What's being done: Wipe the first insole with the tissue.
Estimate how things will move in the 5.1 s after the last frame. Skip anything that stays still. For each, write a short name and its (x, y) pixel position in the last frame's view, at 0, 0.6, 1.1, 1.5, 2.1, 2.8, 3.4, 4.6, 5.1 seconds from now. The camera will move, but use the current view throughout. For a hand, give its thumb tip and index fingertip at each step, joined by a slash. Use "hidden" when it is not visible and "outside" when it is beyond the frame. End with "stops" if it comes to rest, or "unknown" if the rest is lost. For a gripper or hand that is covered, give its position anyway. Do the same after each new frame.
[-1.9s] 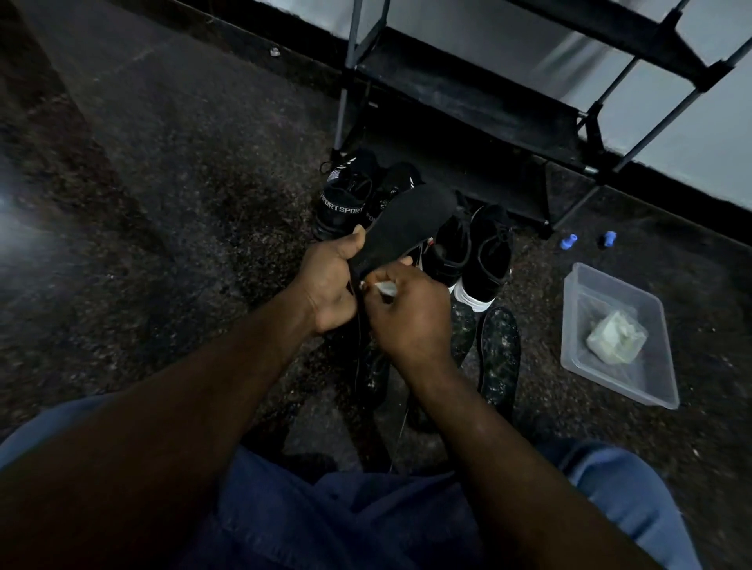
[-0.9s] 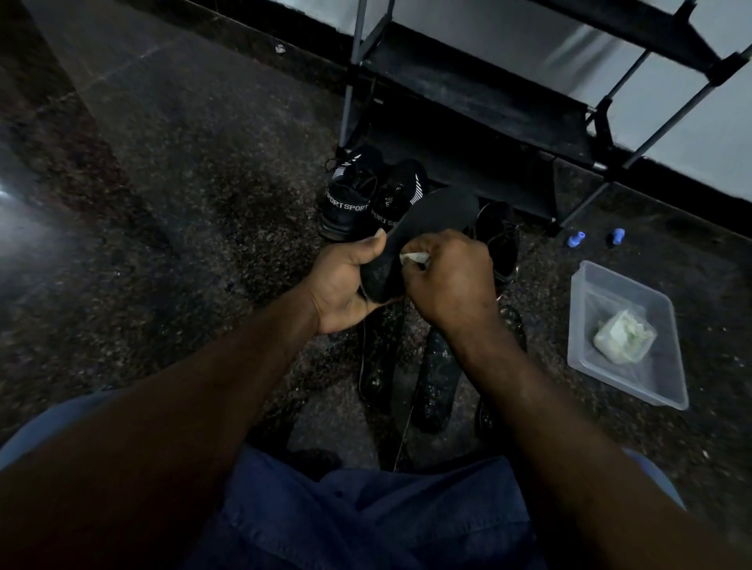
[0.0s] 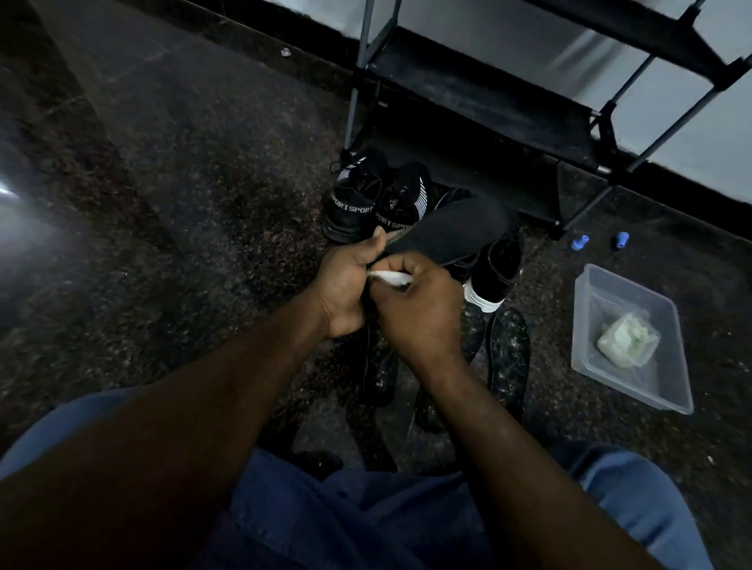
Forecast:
plain black insole: (437, 236) (432, 236) (423, 233) (393, 182) (361, 197) (359, 196) (357, 198) (361, 206) (369, 210)
crumpled white tissue: (391, 277) (388, 280) (402, 297) (445, 268) (417, 292) (392, 272) (397, 292) (424, 280) (424, 265)
left hand: (381, 232)/(412, 239) (371, 226)/(406, 242) (367, 219)/(408, 237) (384, 234)/(402, 229) (379, 212)/(417, 227) (374, 210)/(414, 241) (370, 209)/(414, 239) (371, 212)/(416, 240) (383, 216)/(430, 249)
right hand: (376, 277)/(375, 271) (371, 280)/(374, 276) (383, 297)/(395, 292) (436, 265)/(435, 256) (403, 289)/(404, 287) (382, 267)/(376, 255) (386, 292)/(382, 284) (415, 277)/(410, 268) (413, 261)/(411, 251)

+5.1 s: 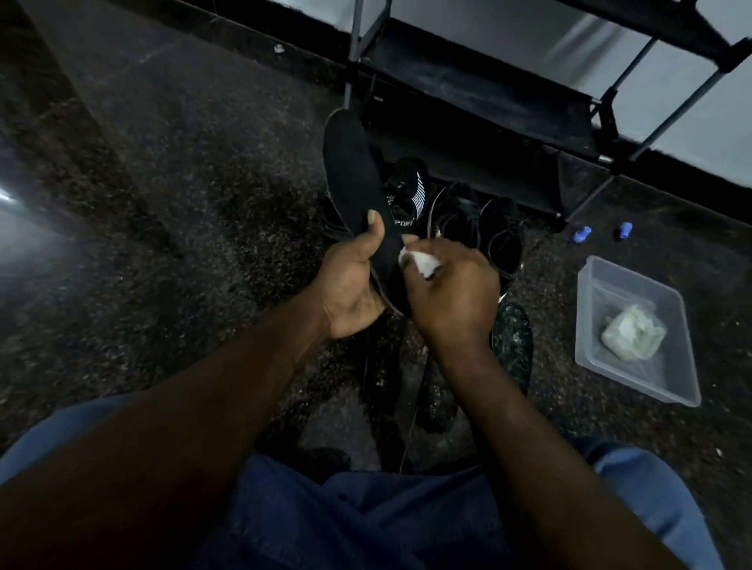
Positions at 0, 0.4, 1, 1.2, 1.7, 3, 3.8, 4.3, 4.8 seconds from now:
plain black insole: (363, 207) (367, 209) (377, 208) (378, 216) (384, 226) (398, 229) (392, 231) (347, 275) (315, 312)
crumpled white tissue: (421, 262) (464, 265) (453, 326) (447, 327) (423, 315) (457, 303) (450, 314) (415, 341) (400, 361)
left hand: (377, 212)/(427, 246) (377, 216)/(422, 241) (391, 228)/(427, 241) (395, 235)/(427, 250) (398, 247)/(429, 261) (407, 267)/(438, 272) (400, 267)/(428, 271) (339, 313)/(340, 306) (314, 356)/(303, 339)
right hand: (409, 258)/(406, 247) (459, 264)/(459, 258) (465, 322)/(473, 318) (458, 333)/(450, 315) (412, 320)/(430, 310) (445, 301)/(463, 309) (443, 313)/(454, 319) (406, 354)/(421, 331) (411, 360)/(404, 343)

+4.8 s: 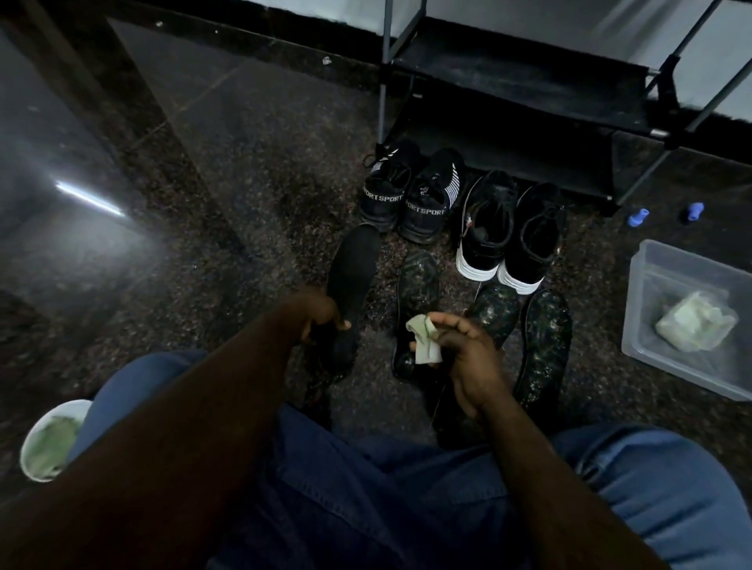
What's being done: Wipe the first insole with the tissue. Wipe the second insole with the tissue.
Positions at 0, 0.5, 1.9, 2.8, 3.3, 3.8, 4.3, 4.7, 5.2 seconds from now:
plain black insole: (348, 294) (346, 303) (338, 280) stops
black insole with greenish stains: (415, 306) (415, 306) (409, 293) (342, 325) (327, 304) (349, 285) (333, 291) (342, 298) (331, 318)
crumpled white tissue: (423, 338) (426, 335) (431, 323) (451, 331) (454, 298) (458, 287) (461, 248) (432, 242) (405, 226)
left hand: (346, 332)/(338, 319) (349, 313)/(320, 285) (408, 289)/(407, 290) (376, 281)/(374, 263) (381, 278)/(404, 272) (393, 266)/(418, 267) (384, 200)/(446, 251) (395, 217)/(437, 240) (393, 229)/(428, 237)
right hand: (434, 338)/(428, 322) (434, 333)/(417, 319) (432, 317)/(433, 309) (433, 319)/(459, 308) (466, 283)/(446, 266) (442, 281)/(448, 261) (452, 247)/(466, 216) (440, 228)/(453, 211) (406, 239)/(398, 222)

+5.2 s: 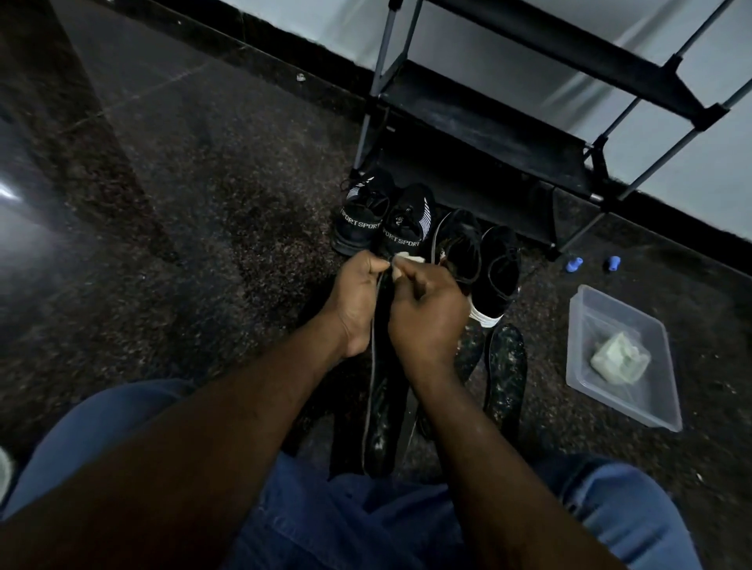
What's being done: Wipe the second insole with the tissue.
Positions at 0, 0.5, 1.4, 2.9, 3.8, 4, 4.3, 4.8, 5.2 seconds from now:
black insole with greenish stains: (384, 367) (380, 365) (376, 362) (366, 362) (370, 357) (374, 350) (369, 358) (372, 349) (374, 349)
crumpled white tissue: (405, 261) (397, 264) (397, 269) (386, 263) (392, 270) (417, 262) (386, 269) (440, 301) (443, 298)
left hand: (392, 262)/(423, 273) (379, 235)/(414, 269) (369, 228)/(423, 266) (369, 223)/(420, 267) (374, 227)/(411, 267) (378, 228)/(414, 263) (371, 229)/(416, 274) (376, 227)/(423, 277) (380, 228)/(428, 276)
right hand: (405, 274)/(398, 256) (404, 273)/(400, 261) (405, 290)/(393, 271) (386, 293)/(378, 260) (401, 295)/(393, 267) (428, 287)/(418, 259) (394, 302)/(383, 265) (454, 290)/(448, 274) (464, 285)/(448, 276)

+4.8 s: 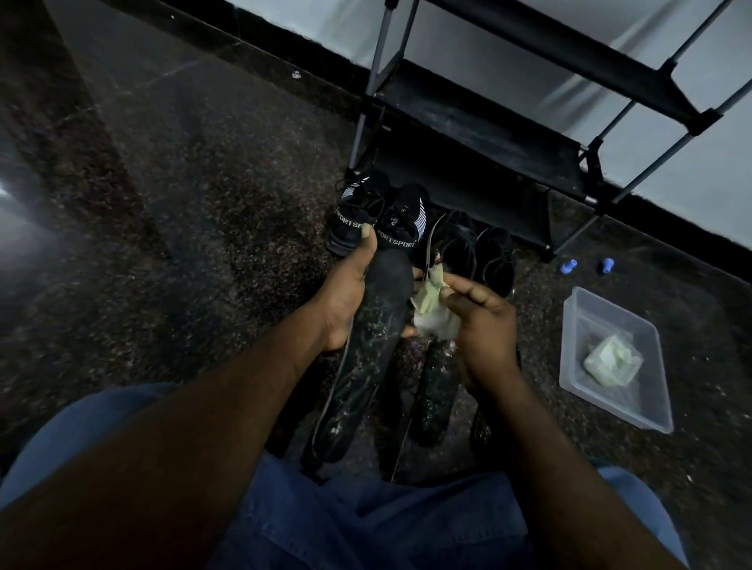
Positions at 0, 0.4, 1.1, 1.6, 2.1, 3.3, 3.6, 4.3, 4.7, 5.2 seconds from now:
crumpled white tissue: (434, 304) (437, 301) (414, 282) (408, 276) (377, 272) (365, 270) (390, 251) (377, 278) (371, 259) (374, 271)
left hand: (370, 229)/(417, 279) (374, 230)/(422, 278) (385, 237)/(411, 267) (390, 239)/(411, 269) (364, 227)/(412, 272) (350, 222)/(404, 258) (374, 228)/(408, 259) (349, 220)/(408, 253) (360, 218)/(408, 254) (355, 220)/(410, 256)
right hand: (448, 293)/(442, 276) (458, 288)/(442, 279) (407, 285)/(413, 273) (420, 288)/(413, 275) (389, 283)/(378, 268) (373, 290)/(359, 273) (399, 261)/(393, 249) (386, 294)/(379, 284) (376, 280)/(366, 269) (382, 293)/(373, 282)

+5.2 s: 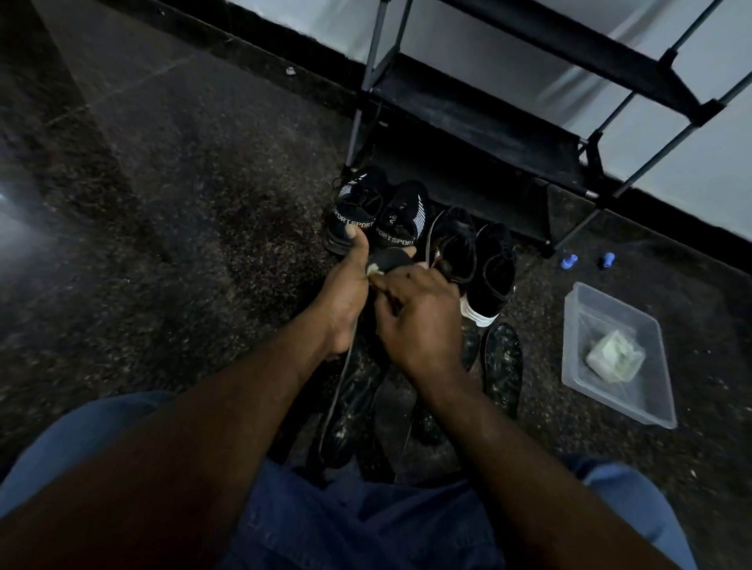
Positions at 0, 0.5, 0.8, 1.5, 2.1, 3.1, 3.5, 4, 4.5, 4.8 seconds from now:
black insole with greenish stains: (362, 356) (362, 357) (365, 357) (366, 355) (358, 355) (370, 345) (374, 354) (380, 359) (386, 356) (379, 354)
crumpled white tissue: (374, 271) (375, 275) (396, 253) (400, 254) (372, 263) (406, 256) (412, 270) (404, 284) (406, 292) (399, 280)
left hand: (354, 220)/(410, 255) (354, 219)/(409, 255) (365, 221)/(406, 257) (368, 218)/(411, 261) (361, 213)/(409, 259) (389, 231)/(425, 264) (387, 238)/(415, 268) (384, 247)/(404, 272) (378, 249)/(402, 274) (373, 241)/(395, 263)
right hand: (382, 294)/(373, 283) (386, 297)/(376, 284) (404, 270)/(399, 260) (411, 269)/(405, 260) (381, 288)/(371, 276) (417, 266)/(412, 255) (421, 281)/(415, 271) (414, 294)/(409, 286) (415, 301)/(411, 293) (408, 291)/(403, 282)

